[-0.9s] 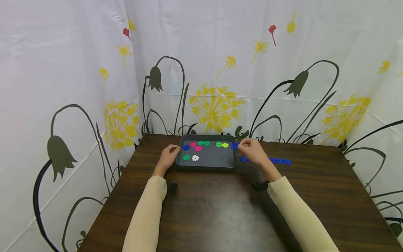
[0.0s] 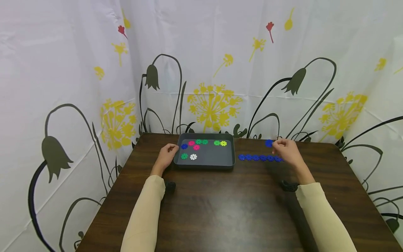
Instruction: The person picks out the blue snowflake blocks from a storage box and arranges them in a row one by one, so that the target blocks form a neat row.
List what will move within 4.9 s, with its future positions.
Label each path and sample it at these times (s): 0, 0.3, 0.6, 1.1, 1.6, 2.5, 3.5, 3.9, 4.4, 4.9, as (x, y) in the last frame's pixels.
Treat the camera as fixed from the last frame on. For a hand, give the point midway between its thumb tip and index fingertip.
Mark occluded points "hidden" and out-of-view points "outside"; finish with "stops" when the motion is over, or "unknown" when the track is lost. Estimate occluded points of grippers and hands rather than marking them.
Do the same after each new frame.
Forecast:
blue snowflake block: (269, 143) (276, 145) (284, 146) (296, 152) (296, 156) (293, 159) stops
right hand: (264, 146) (271, 147) (278, 147) (288, 153) (289, 158) (288, 158) (260, 144) (228, 136) (201, 135) (187, 141)

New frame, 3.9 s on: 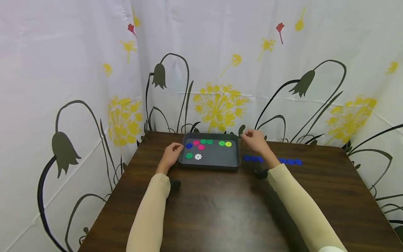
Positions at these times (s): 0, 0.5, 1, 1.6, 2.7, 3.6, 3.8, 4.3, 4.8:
blue snowflake block: (189, 146) (189, 146) (189, 146) (189, 146) (189, 149) (194, 145) (199, 143) (210, 140) (220, 139)
right hand: (234, 137) (207, 135) (192, 140) (184, 145) (182, 149) (191, 144) (194, 143) (206, 140) (215, 139)

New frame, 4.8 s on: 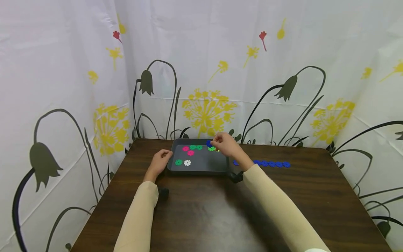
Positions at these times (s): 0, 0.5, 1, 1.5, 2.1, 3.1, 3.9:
blue snowflake block: (209, 143) (220, 142) (229, 143) (239, 141) (256, 142) (295, 157) (295, 164)
right hand: (204, 144) (215, 143) (224, 143) (234, 141) (251, 143) (287, 159) (287, 165)

